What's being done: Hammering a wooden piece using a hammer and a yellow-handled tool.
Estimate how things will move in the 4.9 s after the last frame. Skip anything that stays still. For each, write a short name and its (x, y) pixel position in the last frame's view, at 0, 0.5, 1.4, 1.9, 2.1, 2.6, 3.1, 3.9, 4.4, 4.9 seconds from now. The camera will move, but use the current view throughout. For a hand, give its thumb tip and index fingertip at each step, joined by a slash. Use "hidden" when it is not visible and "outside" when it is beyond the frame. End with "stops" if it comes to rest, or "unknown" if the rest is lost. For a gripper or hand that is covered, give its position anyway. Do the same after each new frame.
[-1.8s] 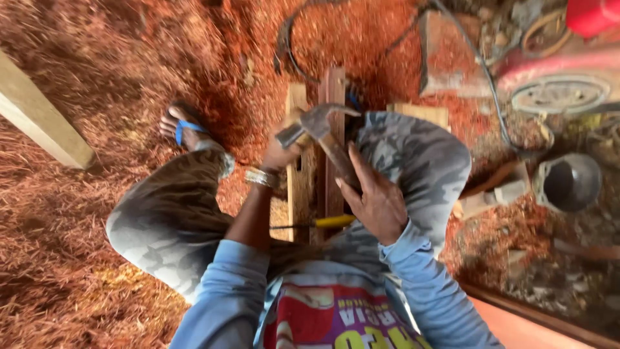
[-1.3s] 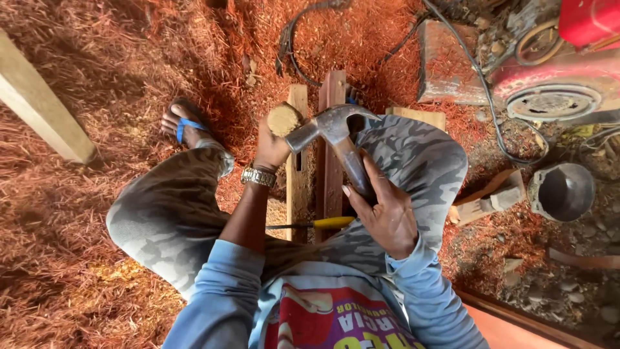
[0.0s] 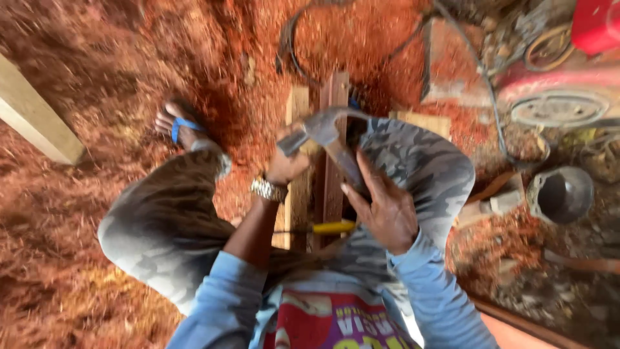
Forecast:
steel claw hammer: (338, 152) (338, 150) (351, 138) (380, 147) (339, 147) (354, 140) (375, 153) (342, 155) (346, 140) (350, 155)
wide chisel with wooden handle: (306, 144) (308, 146) (314, 135) (314, 122) (312, 140) (280, 125) (307, 125) (313, 148) (307, 134) (304, 84)
left hand: (322, 129)/(317, 119) (316, 137)/(312, 120) (319, 133)/(316, 128) (321, 134)/(319, 110) (319, 138)/(323, 129) (280, 123)/(282, 120) (313, 129)/(319, 119) (317, 147)/(325, 128) (319, 133)/(319, 119) (323, 99)/(317, 88)
right hand: (347, 184)/(362, 146) (349, 186)/(362, 145) (354, 181)/(378, 144) (357, 177)/(386, 144) (347, 179)/(366, 147) (349, 182)/(366, 147) (364, 193)/(392, 151) (350, 188)/(369, 149) (351, 183)/(373, 145) (348, 191)/(366, 159)

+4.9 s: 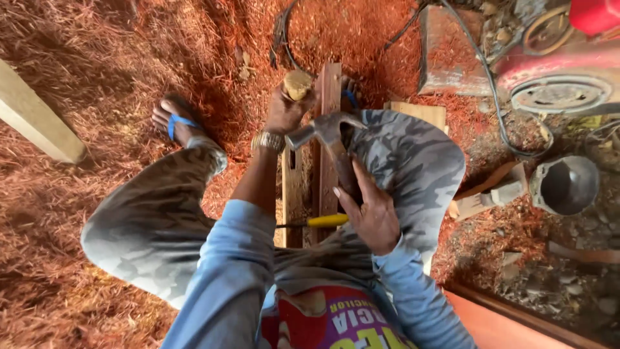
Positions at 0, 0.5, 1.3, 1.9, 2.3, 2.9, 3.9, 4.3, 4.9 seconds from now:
steel claw hammer: (339, 157) (346, 158) (341, 176) (324, 172) (327, 168) (422, 181) (425, 178) (423, 176) (427, 182)
wide chisel with wooden handle: (296, 89) (279, 154) (292, 160) (295, 171) (299, 166) (308, 202) (316, 212) (332, 210) (332, 210)
narrow chisel with yellow handle: (313, 222) (313, 222) (313, 222) (313, 222) (313, 222) (313, 222) (313, 222) (310, 182) (305, 115)
left hand: (316, 103)/(310, 92) (298, 163)/(297, 146) (299, 149)/(305, 140) (309, 164)/(313, 149) (311, 163)/(312, 151) (314, 196)/(315, 177) (347, 211)/(354, 189) (335, 226)/(331, 213) (313, 123)/(318, 116)
right hand: (339, 193)/(356, 160) (344, 199)/(360, 165) (344, 207)/(364, 169) (335, 204)/(348, 168) (339, 202)/(355, 167) (403, 202)/(421, 176) (407, 196)/(424, 168) (404, 195)/(421, 167) (408, 199)/(420, 180)

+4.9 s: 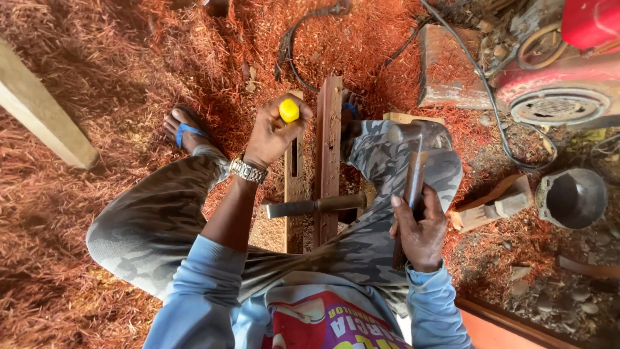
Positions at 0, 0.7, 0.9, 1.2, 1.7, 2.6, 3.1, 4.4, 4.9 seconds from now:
steel claw hammer: (415, 180) (364, 185) (361, 183) (361, 182) (365, 175) (409, 208) (331, 154) (364, 153) (348, 166)
narrow chisel with yellow handle: (290, 113) (306, 133) (314, 122) (300, 119) (316, 139) (311, 132) (310, 143) (279, 121) (289, 139)
left hand: (303, 124)/(306, 117) (323, 142)/(321, 132) (316, 130)/(321, 114) (320, 125)/(314, 115) (327, 138)/(324, 134) (326, 139)/(317, 137) (321, 146)/(317, 145) (310, 117)/(298, 124) (310, 133)/(302, 135)
right hand: (397, 198)/(408, 179) (349, 214)/(362, 195) (346, 213)/(360, 193) (346, 213)/(360, 192) (338, 200)/(361, 173) (342, 192)/(363, 175) (328, 182)/(348, 158) (348, 178)/(361, 153) (335, 191)/(357, 163)

